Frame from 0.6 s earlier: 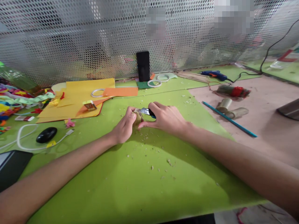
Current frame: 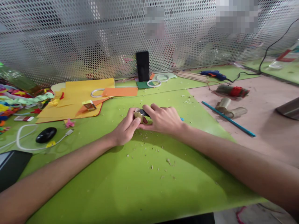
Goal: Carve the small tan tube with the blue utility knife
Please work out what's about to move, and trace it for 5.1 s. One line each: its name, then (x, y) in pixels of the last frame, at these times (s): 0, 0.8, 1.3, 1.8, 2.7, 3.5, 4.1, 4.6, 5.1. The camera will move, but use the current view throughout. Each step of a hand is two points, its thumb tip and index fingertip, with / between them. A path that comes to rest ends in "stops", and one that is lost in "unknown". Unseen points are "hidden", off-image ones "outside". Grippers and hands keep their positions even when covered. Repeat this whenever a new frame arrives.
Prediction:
right hand: (137, 124)/(145, 110) (139, 119)/(149, 113) (139, 121)/(148, 113) (141, 120)/(149, 114) (140, 119)/(151, 113) (139, 123)/(149, 113) (141, 118)/(150, 114) (139, 120)/(150, 111) (138, 121)/(149, 110)

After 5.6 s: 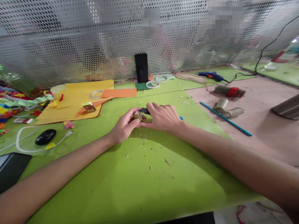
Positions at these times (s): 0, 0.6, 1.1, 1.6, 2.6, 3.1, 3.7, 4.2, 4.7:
left hand: (140, 120)/(143, 110) (140, 119)/(143, 111) (141, 119)/(143, 111) (140, 117)/(142, 108) (140, 119)/(142, 111) (138, 117)/(141, 112) (131, 107)/(133, 112) (141, 121)/(144, 113) (141, 120)/(142, 113)

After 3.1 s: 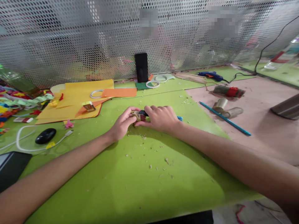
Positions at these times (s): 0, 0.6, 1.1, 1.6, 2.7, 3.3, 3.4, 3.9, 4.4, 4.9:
left hand: (137, 117)/(141, 111) (131, 107)/(133, 112) (141, 120)/(144, 113) (141, 120)/(142, 112) (141, 118)/(141, 111) (140, 117)/(142, 111) (139, 117)/(141, 110) (139, 116)/(139, 109) (133, 114)/(138, 109) (133, 113)/(137, 107)
right hand: (137, 122)/(148, 112) (137, 123)/(148, 113) (136, 124)/(146, 113) (137, 123)/(147, 111) (138, 121)/(149, 114) (139, 123)/(147, 112) (140, 123)/(147, 112) (146, 116)/(152, 112) (149, 113)/(153, 110) (147, 112)/(149, 108)

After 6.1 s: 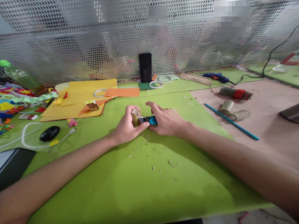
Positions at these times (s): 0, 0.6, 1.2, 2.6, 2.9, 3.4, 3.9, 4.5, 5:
right hand: (151, 124)/(147, 104) (153, 125)/(155, 124) (152, 124)/(155, 122) (153, 126)/(155, 124) (152, 123)/(155, 122) (153, 124)/(156, 125) (153, 124)/(156, 123) stops

